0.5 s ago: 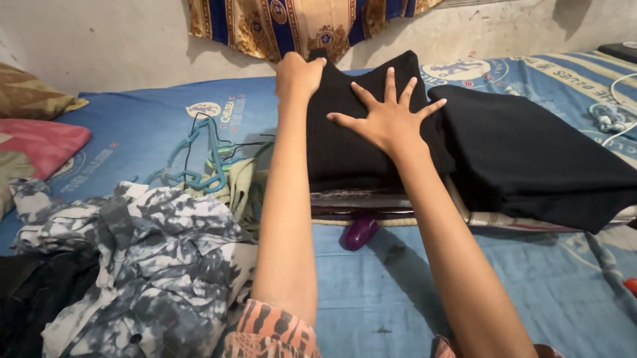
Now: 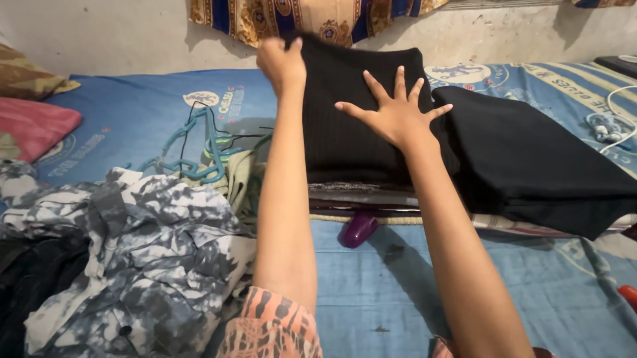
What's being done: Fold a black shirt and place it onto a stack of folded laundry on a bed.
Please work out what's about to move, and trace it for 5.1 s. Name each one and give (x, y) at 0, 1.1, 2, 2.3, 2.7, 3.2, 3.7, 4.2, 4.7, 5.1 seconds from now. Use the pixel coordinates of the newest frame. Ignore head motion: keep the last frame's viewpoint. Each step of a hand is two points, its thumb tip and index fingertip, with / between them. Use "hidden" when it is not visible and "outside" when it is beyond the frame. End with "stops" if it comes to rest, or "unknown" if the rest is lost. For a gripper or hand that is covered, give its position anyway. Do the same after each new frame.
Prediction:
black ribbed shirt: (366, 111) (376, 115) (383, 118) (383, 120) (385, 115) (381, 115) (380, 116) (374, 112) (369, 117) (379, 111)
left hand: (300, 39)/(287, 47) (380, 94)/(357, 83) (387, 101)/(391, 82) (394, 107)/(375, 86) (395, 105)/(376, 85) (392, 103)/(374, 86) (393, 98)/(377, 88) (373, 183)/(373, 108) (315, 137)/(374, 107) (311, 213)/(297, 193)
right hand: (339, 111)/(368, 74) (391, 102)/(382, 88) (421, 62)/(440, 68) (428, 72)/(444, 75) (402, 105)/(403, 67) (439, 156)/(398, 119) (436, 186)/(401, 111) (411, 191)/(393, 108) (437, 187)/(389, 107) (449, 240)/(459, 223)

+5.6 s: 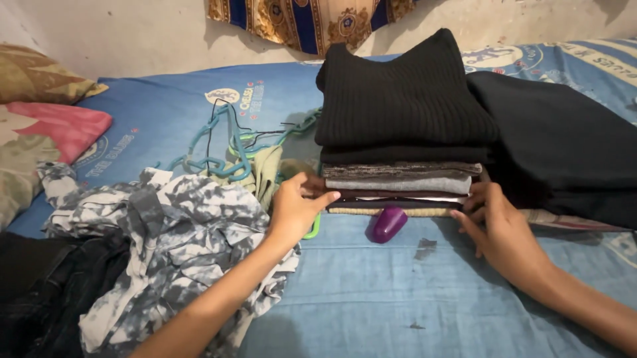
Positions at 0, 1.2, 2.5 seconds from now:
left hand: (336, 195)/(324, 188) (335, 187)/(331, 175) (332, 177)/(327, 159)
right hand: (453, 216)/(472, 194) (453, 201)/(460, 195) (436, 223)/(449, 194)

